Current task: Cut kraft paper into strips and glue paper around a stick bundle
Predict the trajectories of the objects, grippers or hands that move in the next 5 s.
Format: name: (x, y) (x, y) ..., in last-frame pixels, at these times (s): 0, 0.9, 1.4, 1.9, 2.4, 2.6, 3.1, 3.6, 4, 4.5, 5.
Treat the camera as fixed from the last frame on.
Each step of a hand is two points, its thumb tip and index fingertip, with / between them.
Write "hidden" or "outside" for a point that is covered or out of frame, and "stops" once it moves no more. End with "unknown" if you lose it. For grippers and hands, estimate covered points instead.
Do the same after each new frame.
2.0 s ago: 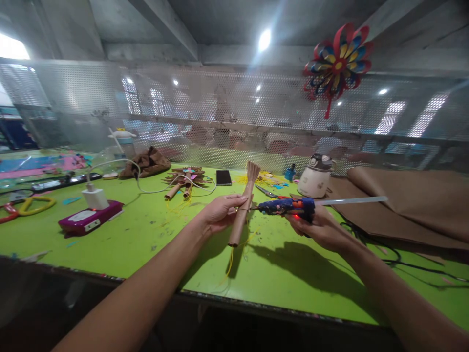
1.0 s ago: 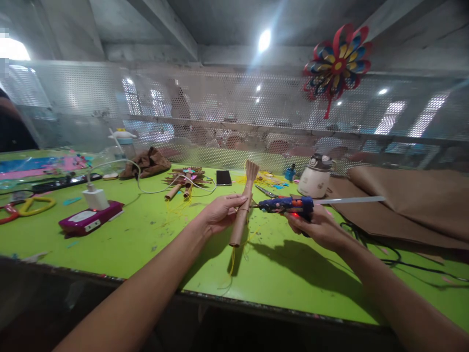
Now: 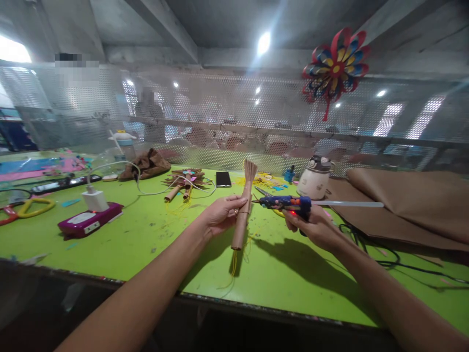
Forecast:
brown paper-wrapped stick bundle with yellow string: (244, 205) (244, 204) (242, 203) (243, 203) (246, 205) (247, 205) (243, 202) (235, 198) (238, 196) (239, 191) (236, 188)
blue hot glue gun: (289, 204) (288, 208) (288, 211) (288, 211) (293, 203) (293, 201) (288, 208) (293, 201) (291, 213) (291, 215) (290, 219)
left hand: (250, 201)/(248, 200) (249, 200)/(248, 200) (247, 199)/(246, 198) (248, 199)/(246, 199) (252, 203)/(250, 201) (252, 204)/(251, 201) (248, 201)/(247, 198) (241, 196)/(238, 194) (245, 198)/(243, 194) (245, 195)/(244, 190) (243, 192)/(240, 187)
right hand: (284, 213)/(294, 228) (282, 217)/(291, 232) (282, 222)/(282, 226) (282, 222)/(284, 227) (285, 210)/(293, 227) (285, 210)/(294, 227) (282, 220)/(291, 232) (287, 209)/(291, 217) (295, 222)/(293, 216) (255, 211)/(255, 212) (238, 203)/(245, 204)

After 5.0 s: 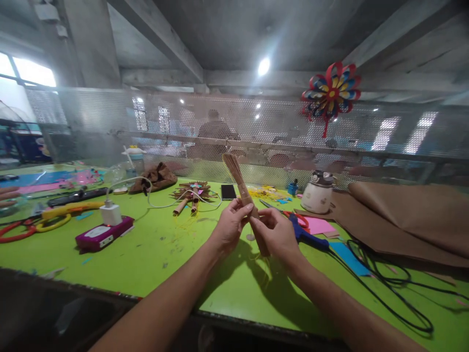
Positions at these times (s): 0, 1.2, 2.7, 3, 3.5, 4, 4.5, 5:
brown paper-wrapped stick bundle with yellow string: (248, 203) (253, 212) (253, 214) (253, 217) (247, 217) (225, 207) (242, 210) (253, 198)
left hand: (255, 208)/(251, 202) (255, 209)/(256, 205) (260, 213)/(261, 217) (260, 214)/(261, 218) (252, 208)/(254, 212) (227, 200)/(230, 199) (250, 205)/(248, 208) (264, 213)/(261, 208)
right hand: (250, 218)/(256, 218) (259, 223)/(260, 226) (254, 223)/(250, 233) (249, 227)/(246, 236) (243, 244)/(243, 245) (268, 325)/(264, 350) (243, 249)/(247, 256) (251, 240)/(250, 249)

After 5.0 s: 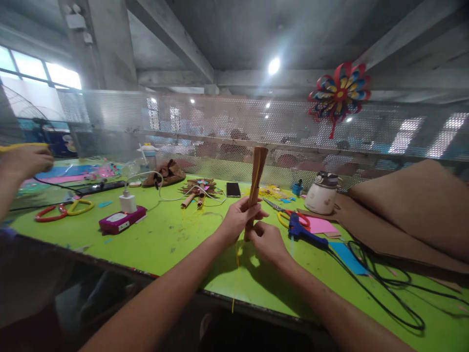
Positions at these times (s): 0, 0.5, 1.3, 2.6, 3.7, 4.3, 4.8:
brown paper-wrapped stick bundle with yellow string: (254, 194) (242, 200) (236, 206) (259, 214) (234, 203) (239, 202) (259, 205)
left hand: (262, 206)/(261, 203) (247, 198)/(253, 197) (246, 200)/(248, 197) (273, 227)/(269, 223) (245, 194)/(243, 206) (252, 202)/(249, 204) (266, 214)/(263, 213)
right hand: (251, 232)/(250, 240) (258, 228)/(256, 233) (245, 229)/(245, 240) (267, 210)/(266, 216) (245, 225)/(239, 241) (254, 216)/(252, 223) (278, 197)/(275, 202)

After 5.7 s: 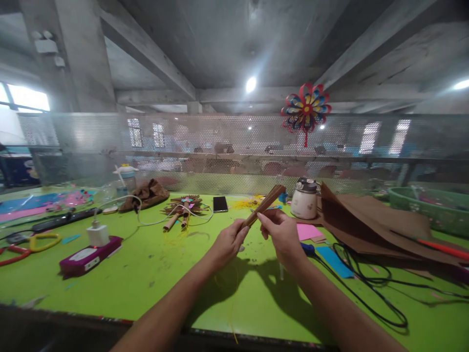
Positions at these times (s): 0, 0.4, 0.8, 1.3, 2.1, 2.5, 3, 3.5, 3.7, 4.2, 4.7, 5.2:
brown paper-wrapped stick bundle with yellow string: (251, 220) (251, 220) (248, 220) (249, 220) (250, 220) (246, 219) (228, 217) (228, 215) (227, 215) (221, 213) (222, 214) (232, 212)
left hand: (249, 229)/(252, 226) (248, 229)/(251, 227) (245, 228)/(246, 230) (244, 227)/(244, 232) (244, 228)/(244, 232) (244, 226)/(244, 229) (232, 216)/(233, 213) (233, 216)/(233, 216) (234, 216)/(233, 216) (229, 214)/(227, 213) (227, 218)/(229, 212) (234, 218)/(236, 219)
right hand: (259, 213)/(263, 217) (260, 217)/(264, 217) (274, 210)/(277, 210) (283, 200)/(285, 203) (289, 199)/(292, 201) (271, 206)/(270, 208) (239, 239)/(240, 245) (228, 252)/(235, 258) (233, 250)/(236, 260) (231, 267)/(233, 277) (239, 282)/(239, 292) (249, 224)/(252, 234)

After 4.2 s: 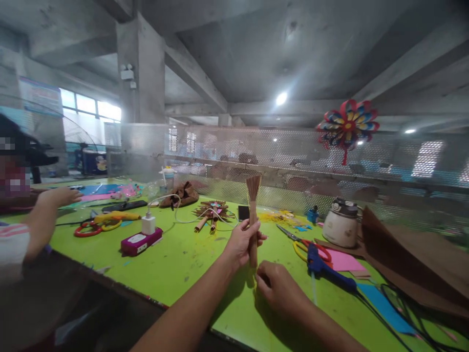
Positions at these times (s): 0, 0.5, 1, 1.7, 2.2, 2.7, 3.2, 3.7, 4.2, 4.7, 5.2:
brown paper-wrapped stick bundle with yellow string: (254, 221) (254, 222) (265, 221) (287, 238) (276, 237) (255, 219) (248, 217) (254, 220) (265, 226) stops
blue hot glue gun: (320, 265) (320, 265) (320, 265) (320, 265) (320, 265) (320, 265) (320, 265) (315, 263) (305, 238) (290, 236) (294, 236)
left hand: (261, 222)/(258, 222) (259, 227)/(261, 221) (267, 227)/(268, 229) (283, 239)/(291, 249) (282, 240)/(284, 242) (258, 221)/(259, 222) (255, 220)/(254, 221) (255, 223)/(260, 226) (267, 231)/(267, 233) (265, 231)/(269, 233) (268, 231)/(273, 234)
right hand: (260, 277)/(261, 288) (268, 295)/(268, 305) (283, 236)/(284, 248) (286, 237)/(283, 243) (281, 235)/(279, 248) (257, 282)/(248, 299) (317, 252)/(320, 258) (327, 273)/(322, 268) (318, 241)/(304, 244) (304, 237)/(291, 244) (305, 237)/(291, 244)

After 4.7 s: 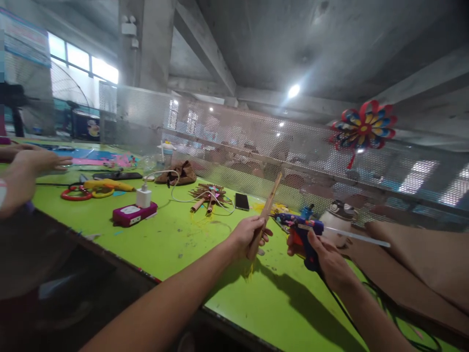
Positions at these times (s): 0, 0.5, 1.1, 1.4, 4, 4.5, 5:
brown paper-wrapped stick bundle with yellow string: (265, 216) (268, 216) (269, 215) (266, 216) hidden (229, 226) (229, 226)
blue hot glue gun: (303, 229) (303, 229) (304, 228) (305, 229) (299, 254) stops
kraft paper strip: hidden hidden hidden hidden (325, 239) (333, 232) (312, 231)
large folded kraft paper sheet: (424, 264) (424, 264) (424, 264) (424, 264) hidden (457, 269) (457, 269)

